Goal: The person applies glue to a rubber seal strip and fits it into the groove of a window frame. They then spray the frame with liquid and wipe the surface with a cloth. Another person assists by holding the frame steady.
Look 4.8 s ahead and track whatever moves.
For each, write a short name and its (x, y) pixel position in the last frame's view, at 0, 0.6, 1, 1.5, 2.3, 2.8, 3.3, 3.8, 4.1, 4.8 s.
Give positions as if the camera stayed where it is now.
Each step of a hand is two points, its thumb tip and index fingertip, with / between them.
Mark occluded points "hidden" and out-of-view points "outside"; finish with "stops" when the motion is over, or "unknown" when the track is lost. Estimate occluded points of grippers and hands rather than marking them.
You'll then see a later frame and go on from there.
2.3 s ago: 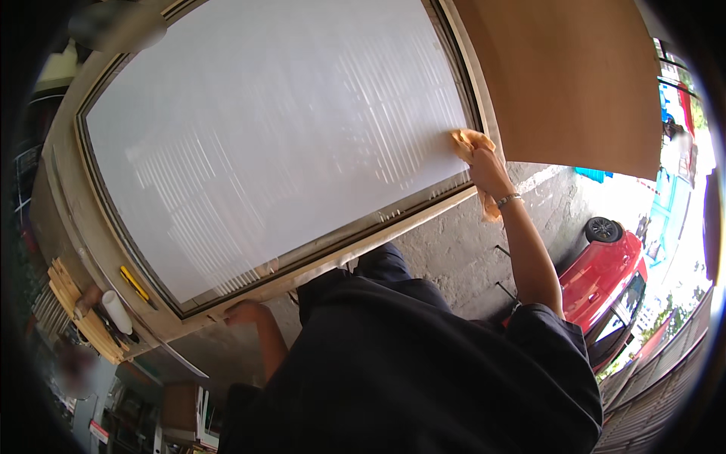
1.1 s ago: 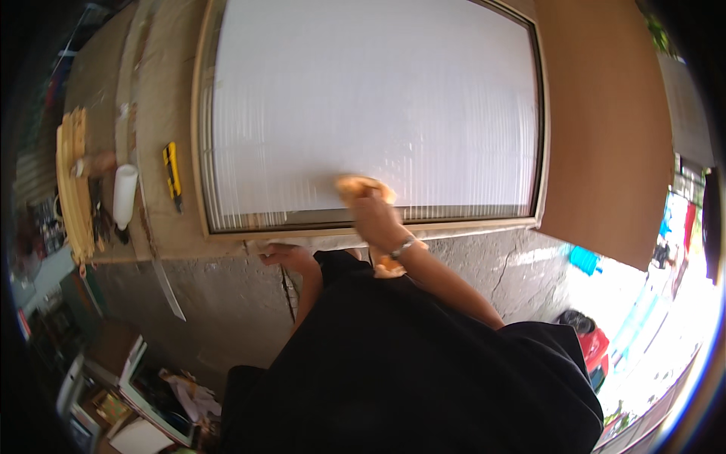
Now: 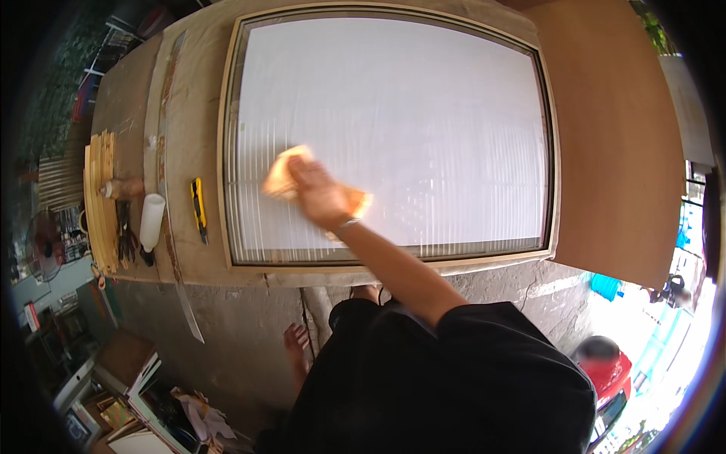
orange cloth: (297, 176) (348, 119) (496, 61) (247, 109) (176, 123) stops
long black seal strip: hidden hidden hidden hidden (421, 445) (421, 445) (421, 445) (424, 448) (419, 441) outside
left hand: (294, 333)/(297, 329) (349, 346)/(349, 345) (378, 368)/(378, 365) (401, 368)/(405, 362) (302, 403)/(298, 402) (416, 428)/(408, 421) (479, 405)/(475, 399) (443, 439)/(436, 436) (424, 442)/(414, 439) outside
right hand: (306, 188)/(298, 162) (367, 129)/(360, 108) (481, 59)/(488, 49) (234, 121)/(237, 123) (281, 395)/(288, 384) (353, 346)/(350, 334) (396, 427)/(400, 419) (411, 430)/(413, 427) (412, 426)/(413, 423) (447, 433)/(441, 435)

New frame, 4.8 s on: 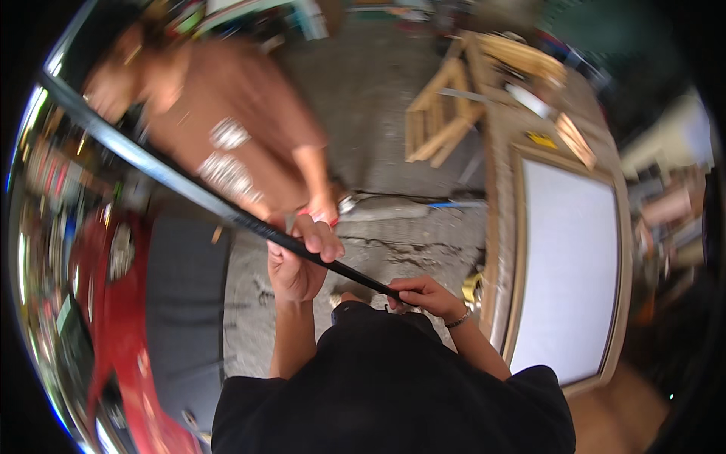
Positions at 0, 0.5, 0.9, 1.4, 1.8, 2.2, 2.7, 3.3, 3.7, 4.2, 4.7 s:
long black seal strip: (259, 227) (558, 185) (574, 206) (549, 265) (530, 291) (527, 294) (519, 295) (506, 289) (504, 289) (502, 296) (498, 297)
left hand: (289, 256)/(280, 209) (548, 244)/(565, 226) (561, 245)/(564, 250) (554, 231)/(554, 235) (539, 257)/(540, 262) (537, 263)/(536, 268) (529, 264)/(529, 263) (517, 266)/(519, 264) stops
right hand: (402, 296)/(384, 290) (527, 302)/(515, 291) (550, 302)/(552, 293) (534, 311)/(535, 306) (517, 335)/(518, 329) (513, 339)/(515, 334) (509, 340)/(510, 339) (501, 344)/(503, 340) (501, 342)/(503, 341) (489, 386)/(496, 385) (473, 401)/(485, 400)

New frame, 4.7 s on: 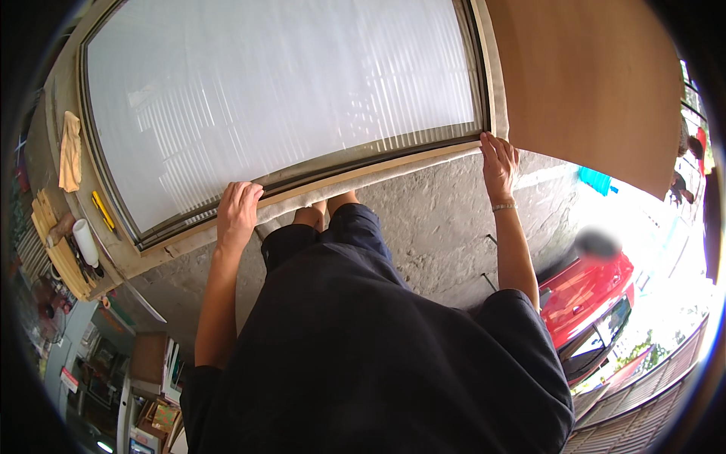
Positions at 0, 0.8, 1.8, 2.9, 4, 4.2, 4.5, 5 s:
long black seal strip: (318, 176) (318, 175) (304, 179) (289, 187) (242, 203) (239, 206) (229, 208) (224, 212)
left hand: (259, 191)/(257, 188) (261, 193)/(258, 191) (264, 194)/(262, 191) (268, 190)/(266, 190) (214, 209)/(212, 209) (209, 213)/(207, 213) (192, 219)/(188, 219) (172, 228)/(170, 227)
right hand: (485, 147)/(484, 132) (476, 147)/(477, 133) (409, 164)/(396, 149) (330, 188)/(313, 174) (268, 209)/(250, 194) (270, 207)/(251, 193) (262, 211)/(243, 196) (227, 220)/(212, 211)

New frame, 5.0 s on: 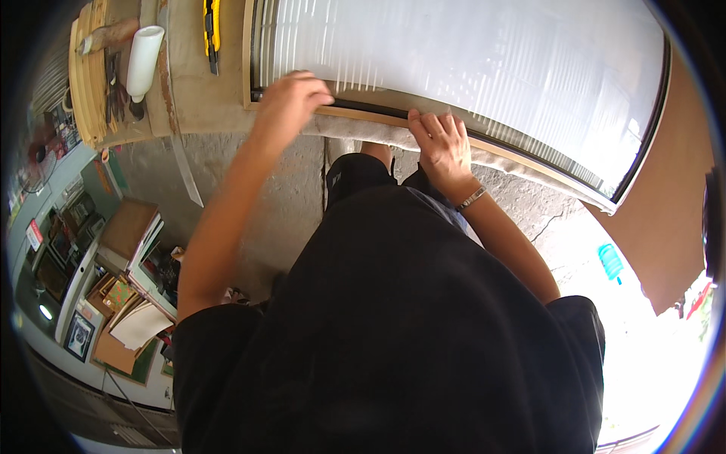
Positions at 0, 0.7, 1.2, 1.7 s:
long black seal strip: (437, 124) (412, 119) (398, 114) (395, 113)
left hand: (333, 96)/(327, 93) (292, 94)/(287, 93) (279, 94)/(275, 94) (276, 112)/(278, 92)
right hand: (425, 133)/(415, 112) (372, 136)/(362, 111) (346, 119)/(334, 106) (348, 119)/(336, 107)

